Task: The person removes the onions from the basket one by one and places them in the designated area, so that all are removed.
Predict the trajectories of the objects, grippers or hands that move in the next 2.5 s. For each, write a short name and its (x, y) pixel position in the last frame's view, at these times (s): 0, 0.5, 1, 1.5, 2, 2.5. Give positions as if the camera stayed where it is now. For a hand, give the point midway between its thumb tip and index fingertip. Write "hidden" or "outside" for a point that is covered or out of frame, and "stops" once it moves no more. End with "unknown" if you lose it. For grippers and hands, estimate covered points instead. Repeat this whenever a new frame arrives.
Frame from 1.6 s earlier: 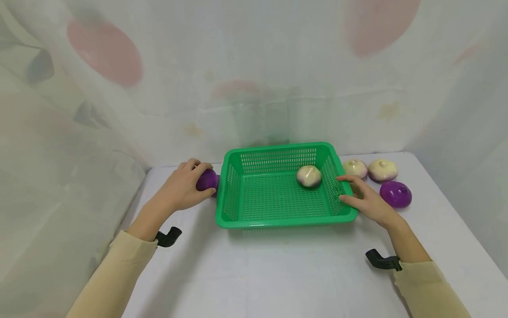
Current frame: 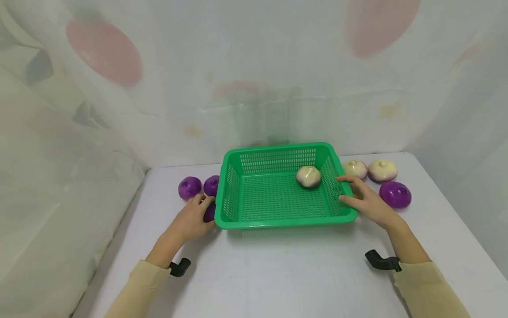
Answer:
left hand: (210, 211) (209, 210) (200, 189) (221, 172) (255, 158) (277, 160)

